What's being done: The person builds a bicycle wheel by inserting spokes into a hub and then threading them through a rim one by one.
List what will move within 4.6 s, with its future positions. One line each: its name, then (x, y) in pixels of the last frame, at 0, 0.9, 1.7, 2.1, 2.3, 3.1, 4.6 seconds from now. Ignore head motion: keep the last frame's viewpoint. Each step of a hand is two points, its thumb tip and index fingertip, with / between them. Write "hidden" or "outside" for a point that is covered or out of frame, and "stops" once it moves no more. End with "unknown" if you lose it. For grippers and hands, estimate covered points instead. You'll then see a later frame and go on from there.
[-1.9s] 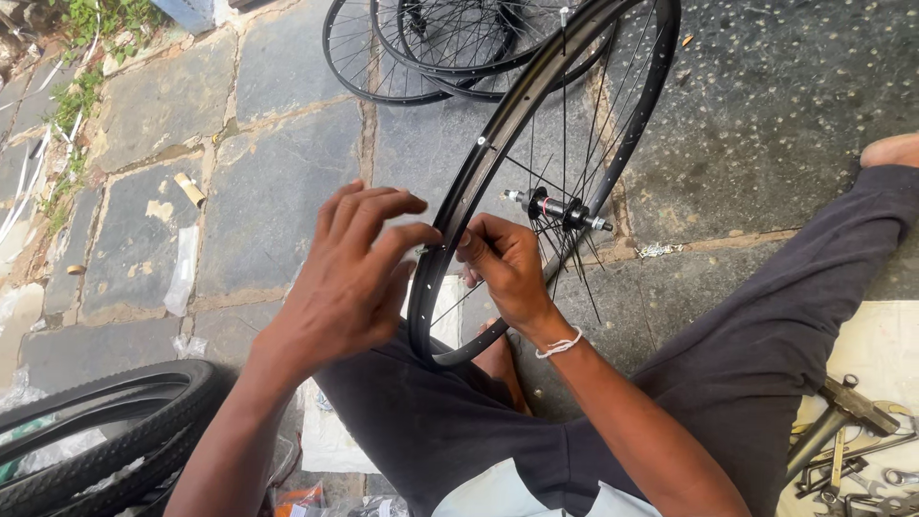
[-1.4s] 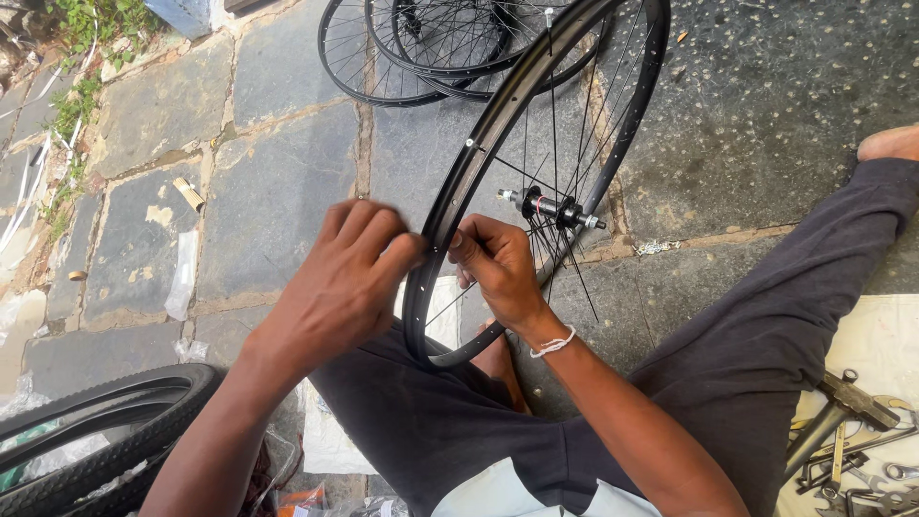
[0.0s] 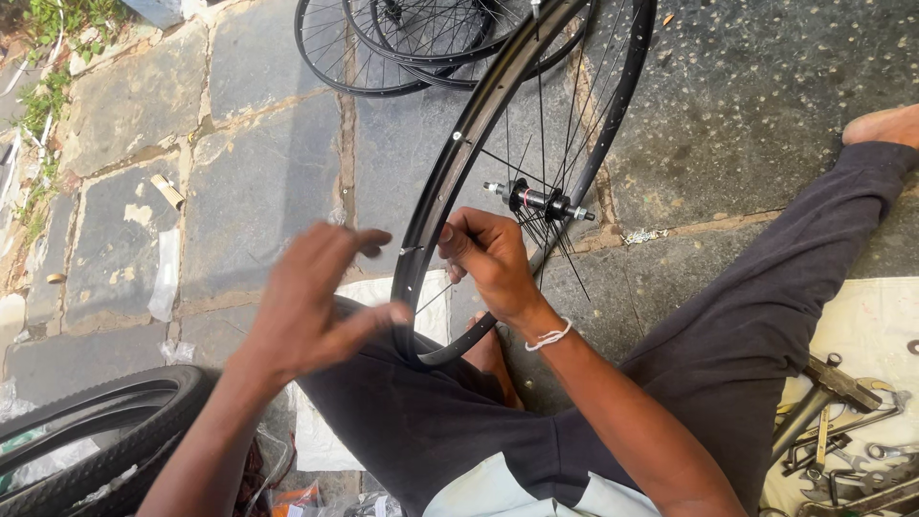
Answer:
black bicycle wheel, partly laced with hub and spokes: (523, 175) (521, 142) (504, 146) (515, 158) (505, 160) (507, 176) (517, 176)
silver spoke nipple: hidden hidden hidden (586, 173) (529, 200) hidden hidden
left hand: (411, 319)/(387, 243) (512, 263)/(487, 250) (544, 246)/(521, 204) (573, 238)/(551, 202) (574, 229)/(557, 179) (483, 199)/(509, 220) (433, 267)/(442, 236)
right hand: (444, 233)/(442, 253) (672, 246)/(683, 236) (653, 220)/(666, 220) (601, 167)/(588, 150) (539, 202)/(523, 151) (524, 186)/(509, 189) (487, 221)/(489, 237)

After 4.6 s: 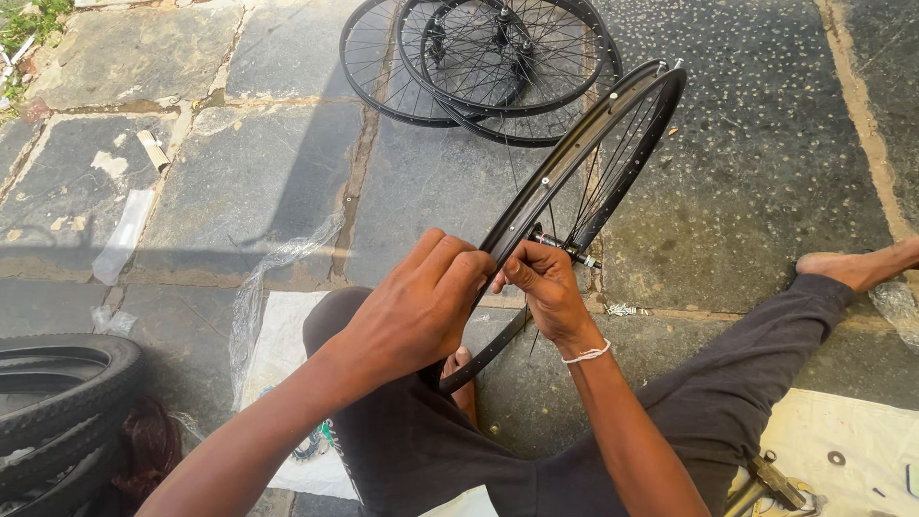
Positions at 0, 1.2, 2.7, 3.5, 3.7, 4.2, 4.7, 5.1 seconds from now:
black bicycle wheel, partly laced with hub and spokes: (557, 230) (550, 229) (552, 213) (555, 167) (555, 177) (571, 175) (564, 179) (562, 178)
left hand: (467, 294)/(490, 267) (432, 280)/(443, 250) (481, 244)/(489, 224) (518, 279)/(490, 200) (516, 283)/(494, 212) (551, 276)/(532, 227) (550, 277)/(527, 236) (552, 274)/(538, 227)
right hand: (512, 263)/(506, 277) (462, 272)/(436, 270) (523, 301)/(528, 291) (542, 207)/(566, 185) (560, 269)/(565, 270) (554, 272)/(550, 248) (549, 227)/(551, 242) (558, 247)/(553, 246)

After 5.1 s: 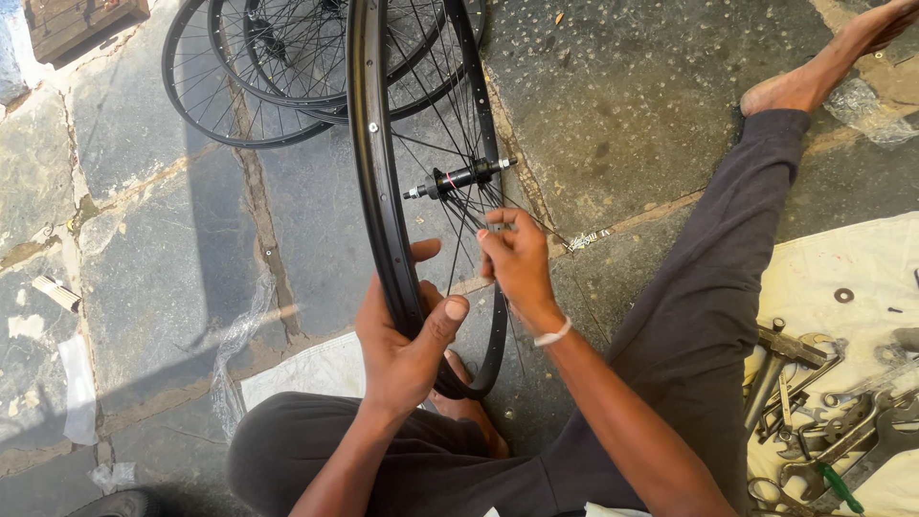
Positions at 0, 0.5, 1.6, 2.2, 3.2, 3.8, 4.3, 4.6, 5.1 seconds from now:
black bicycle wheel, partly laced with hub and spokes: (429, 180) (429, 193) (440, 216) (436, 234) (420, 217) (439, 218) stops
silver spoke nipple: hidden hidden (492, 231) (471, 261) hidden hidden hidden hidden hidden
left hand: (466, 294)/(434, 241) (463, 295)/(427, 279) (513, 293)/(474, 245) (510, 291)/(483, 245) (379, 286)/(375, 234) (340, 302)/(342, 250) (336, 303)/(340, 250) (337, 302)/(340, 248) (345, 309)/(329, 244)
right hand: (484, 224)/(480, 223) (599, 212)/(605, 206) (512, 233)/(494, 191) (479, 265)/(464, 235) (423, 259)/(398, 266) (370, 310)/(348, 288) (371, 280)/(352, 296) (371, 270)/(353, 298) (365, 277)/(345, 286)

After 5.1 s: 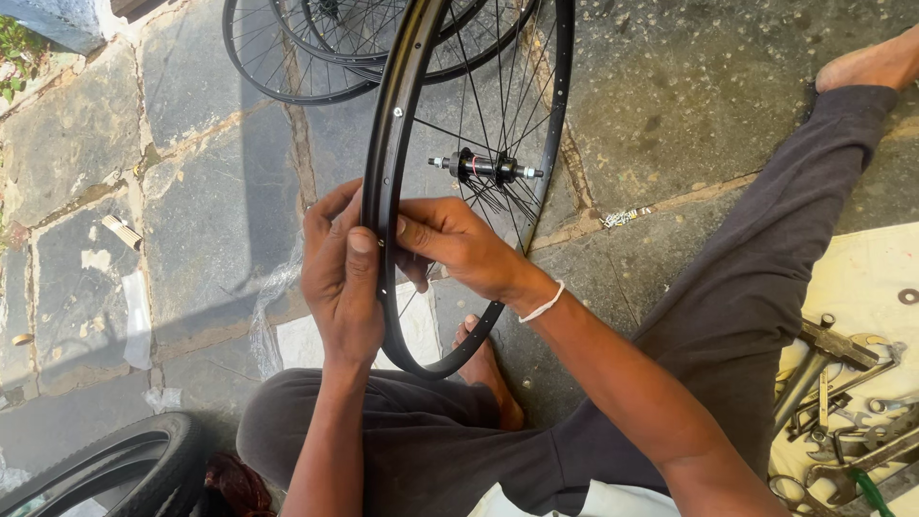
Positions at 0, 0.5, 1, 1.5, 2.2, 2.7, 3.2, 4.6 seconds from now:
black bicycle wheel, partly laced with hub and spokes: (470, 167) (471, 155) (440, 167) (455, 175) (471, 189) (490, 184) (491, 185) (476, 227)
silver spoke nipple: hidden hidden hidden (644, 213) (651, 164) (499, 299) hidden hidden
left hand: (374, 246)/(363, 186) (468, 274)/(433, 246) (463, 288)/(429, 267) (507, 276)/(474, 244) (526, 267)/(491, 248) (549, 281)/(511, 240) (570, 267)/(527, 241) (412, 306)/(406, 278)
right hand: (395, 219)/(375, 229) (645, 207)/(649, 200) (619, 227)/(626, 212) (640, 211)/(644, 199) (652, 159)/(654, 135) (513, 299)/(497, 286) (552, 263)/(527, 247) (470, 229)/(463, 248)

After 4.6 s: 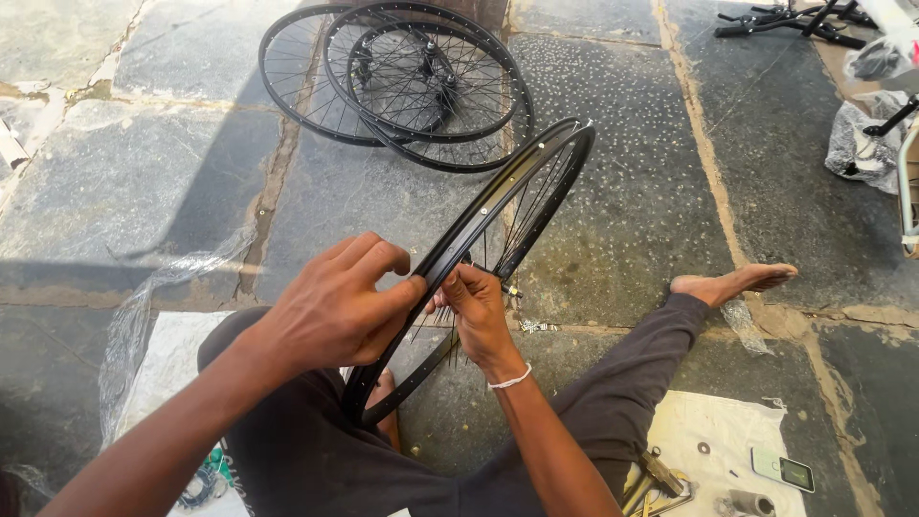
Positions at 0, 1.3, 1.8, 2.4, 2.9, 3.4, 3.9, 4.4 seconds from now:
black bicycle wheel, partly laced with hub and spokes: (471, 269) (487, 252) (491, 252) (490, 261) (492, 259) (495, 258) (498, 255) (500, 252)
silver spoke nipple: hidden hidden hidden (470, 265) (480, 263) (484, 260) (485, 255) (503, 240)
left hand: (414, 303)/(421, 278) (435, 278)/(445, 258) (439, 273)/(453, 250) (465, 244)/(479, 227) (473, 242)/(486, 220) (480, 244)/(488, 223) (481, 237)/(493, 211) (482, 224)/(499, 218)
right hand: (452, 273)/(435, 288) (484, 259)/(469, 263) (486, 258)/(473, 263) (496, 256)/(477, 261) (507, 260)/(486, 265) (508, 258)/(493, 275) (511, 257)/(492, 256) (561, 179)/(558, 178)

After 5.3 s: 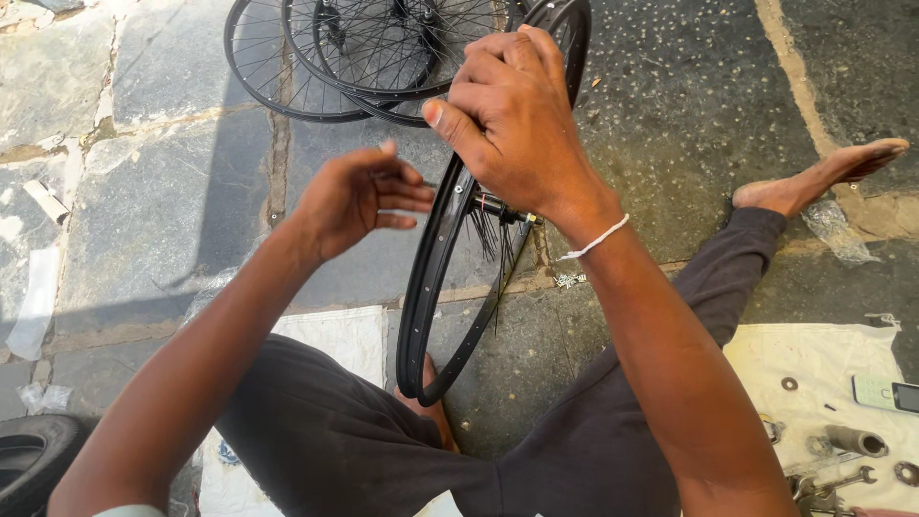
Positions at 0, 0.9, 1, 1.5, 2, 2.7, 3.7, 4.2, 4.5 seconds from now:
black bicycle wheel, partly laced with hub and spokes: (488, 204) (499, 174) (495, 177) (481, 180) (473, 186) (471, 198) (450, 195) (468, 205) (475, 213)
left hand: (391, 155)/(418, 181) (479, 280)/(461, 241) (482, 282)/(458, 249) (471, 279)/(449, 256) (464, 278)/(450, 238) (465, 286)/(446, 247) (448, 295)/(426, 285) (500, 292)/(473, 265) (519, 292)/(496, 254)
right hand: (427, 112)/(451, 116) (482, 273)/(482, 247) (485, 251)/(495, 227) (502, 208)/(502, 204) (502, 239)/(507, 234) (561, 219)/(569, 208) (565, 292)/(570, 281) (640, 205)/(634, 201) (533, 213)/(518, 202)

